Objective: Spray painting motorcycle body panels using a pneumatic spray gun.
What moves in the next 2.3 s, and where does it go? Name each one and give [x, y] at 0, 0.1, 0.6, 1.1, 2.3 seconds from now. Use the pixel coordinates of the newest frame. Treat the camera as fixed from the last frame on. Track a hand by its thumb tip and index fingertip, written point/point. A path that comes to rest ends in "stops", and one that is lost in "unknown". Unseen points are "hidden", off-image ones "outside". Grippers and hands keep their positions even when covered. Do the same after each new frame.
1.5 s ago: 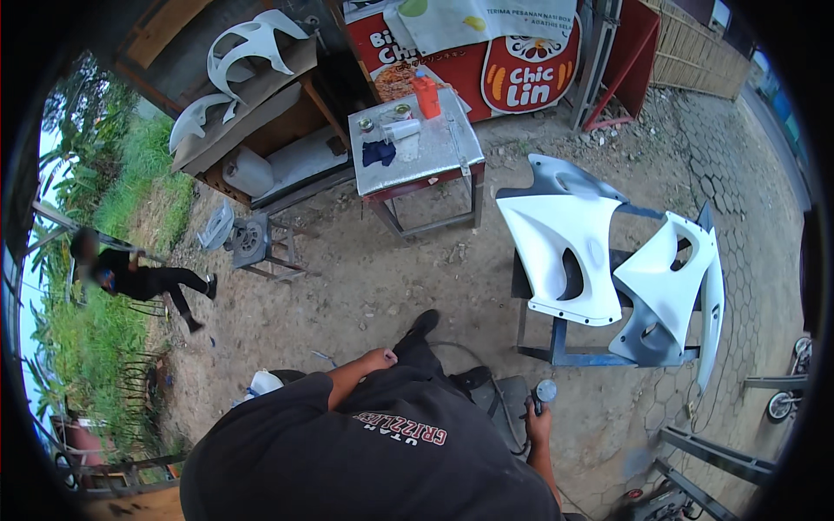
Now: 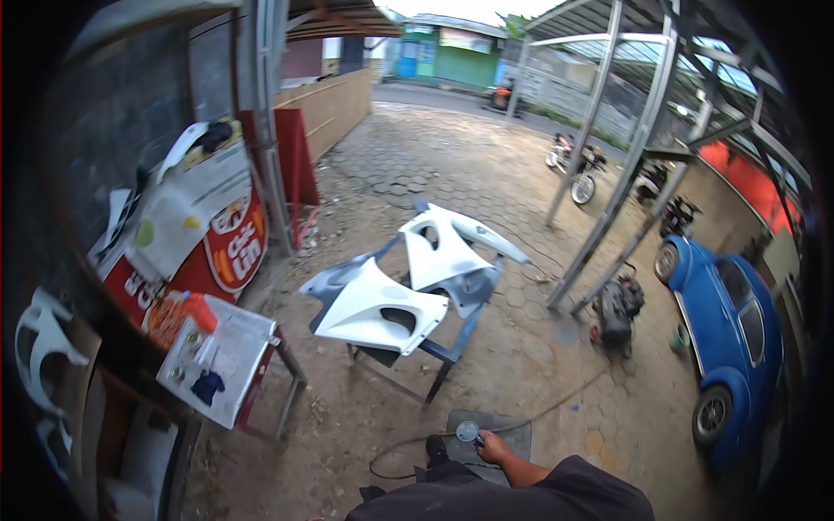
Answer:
pneumatic spray gun: [469, 432] [480, 436] [460, 421] [457, 418] [453, 432]
left hand: [322, 497]/[323, 499] [316, 489]/[319, 493] [469, 425]/[480, 416] [580, 433]/[584, 438] [586, 468]/[582, 464]
right hand: [477, 446]/[478, 439] [483, 451]/[485, 443] [470, 438]/[469, 428] [467, 407]/[464, 399] [467, 449]/[460, 439]

